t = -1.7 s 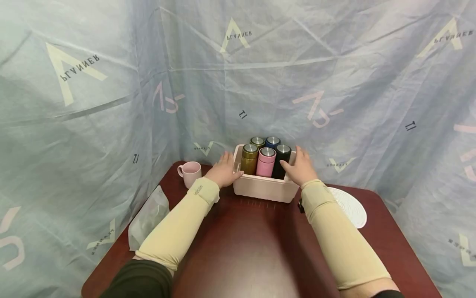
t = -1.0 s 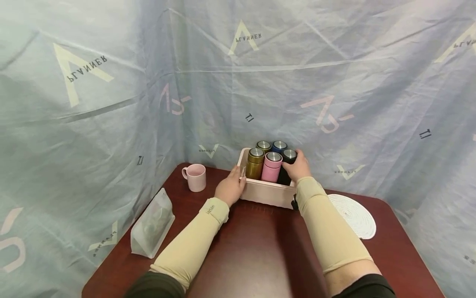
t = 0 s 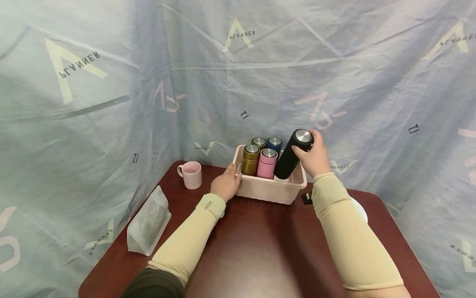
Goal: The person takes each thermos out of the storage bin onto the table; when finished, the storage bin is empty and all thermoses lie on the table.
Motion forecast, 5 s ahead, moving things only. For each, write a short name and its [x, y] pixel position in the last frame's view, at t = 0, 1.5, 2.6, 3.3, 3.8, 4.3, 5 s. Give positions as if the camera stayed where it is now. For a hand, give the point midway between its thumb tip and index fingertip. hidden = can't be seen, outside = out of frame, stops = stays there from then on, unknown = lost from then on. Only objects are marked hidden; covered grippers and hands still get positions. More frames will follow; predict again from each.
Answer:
black thermos: [292, 155] [336, 207] [336, 216] [340, 207] stops
right hand: [305, 138] [355, 188] [353, 196] [305, 159] [278, 155] [271, 157] [278, 155]

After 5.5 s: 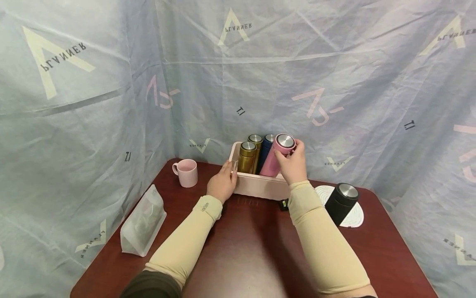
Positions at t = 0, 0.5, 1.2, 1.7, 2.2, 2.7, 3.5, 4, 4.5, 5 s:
pink thermos: [277, 156] [287, 150] [314, 155] [322, 174] [314, 193] [309, 206] [305, 208] [305, 208] [309, 195] [309, 195]
right hand: [286, 145] [300, 137] [331, 143] [339, 161] [328, 182] [321, 194] [316, 194] [321, 188] [308, 166] [279, 141]

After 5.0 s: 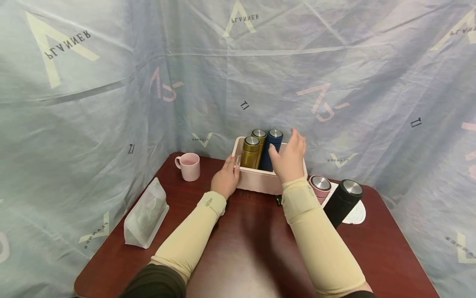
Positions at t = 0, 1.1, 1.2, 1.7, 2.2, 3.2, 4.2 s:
gold thermos: [250, 153] [249, 153] [249, 153] [249, 152] [250, 151] [272, 138] [293, 159]
right hand: [284, 136] [259, 143] [257, 144] [255, 146] [255, 146] [279, 129] [305, 154]

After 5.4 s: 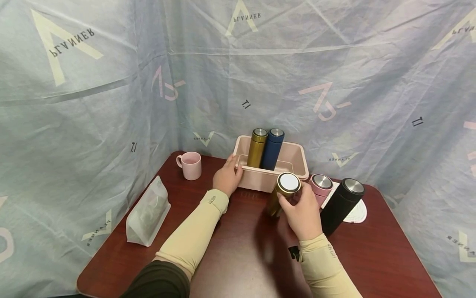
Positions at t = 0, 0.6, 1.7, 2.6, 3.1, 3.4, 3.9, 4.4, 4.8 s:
blue thermos: [272, 149] [272, 149] [272, 149] [272, 149] [272, 149] [278, 149] [278, 150] [281, 146] [282, 137]
left hand: [241, 160] [242, 160] [242, 159] [261, 135] [281, 132] [284, 134] [284, 136] [286, 128] [286, 116]
right hand: [290, 190] [288, 190] [292, 181] [302, 172] [314, 169] [316, 168] [320, 170] stops

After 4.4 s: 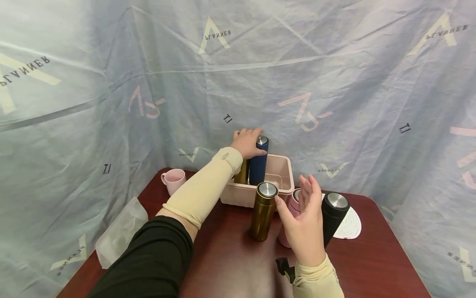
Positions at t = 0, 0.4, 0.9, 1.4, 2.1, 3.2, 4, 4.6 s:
blue thermos: [258, 161] [255, 152] [248, 149] [232, 156] [230, 185] [237, 207] stops
left hand: [267, 141] [264, 129] [257, 124] [239, 129] [238, 161] [246, 188] [248, 142] [257, 147]

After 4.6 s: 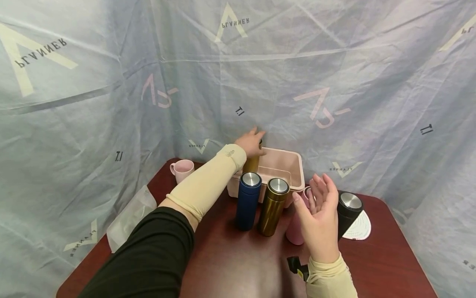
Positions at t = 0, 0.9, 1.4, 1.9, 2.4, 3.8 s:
gold thermos: [252, 160] [254, 155] [251, 147] [235, 142] [200, 152] [200, 191]
left hand: [268, 141] [263, 140] [258, 127] [249, 118] [234, 128] [224, 170]

